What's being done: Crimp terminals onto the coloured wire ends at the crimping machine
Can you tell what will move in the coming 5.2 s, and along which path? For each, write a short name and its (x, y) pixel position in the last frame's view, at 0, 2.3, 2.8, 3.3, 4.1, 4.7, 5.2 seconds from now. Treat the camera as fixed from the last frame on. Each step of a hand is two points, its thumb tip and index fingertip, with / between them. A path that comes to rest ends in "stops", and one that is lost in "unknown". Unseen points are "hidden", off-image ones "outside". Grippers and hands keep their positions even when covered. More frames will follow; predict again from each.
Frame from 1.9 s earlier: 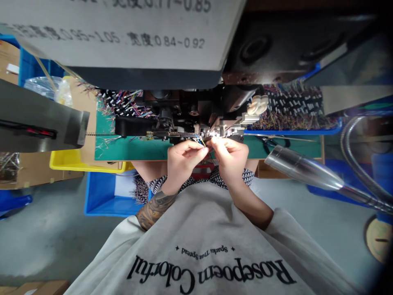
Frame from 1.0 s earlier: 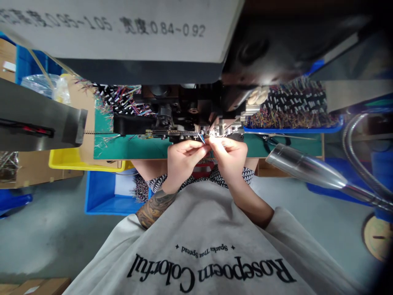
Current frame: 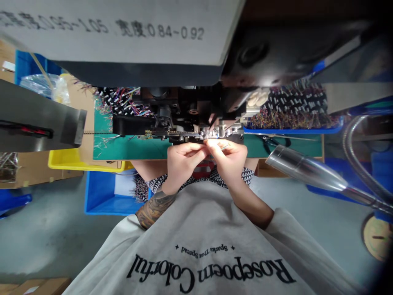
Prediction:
short multicoloured wire bundle: hidden hidden (128, 141) (196, 152) (208, 151) (205, 145) (201, 148)
left hand: (210, 149)/(208, 149) (132, 137)/(126, 136) (134, 139)/(128, 138) (193, 169)/(193, 167) (212, 158)/(212, 157) (209, 152)/(205, 152) (211, 151)/(205, 152)

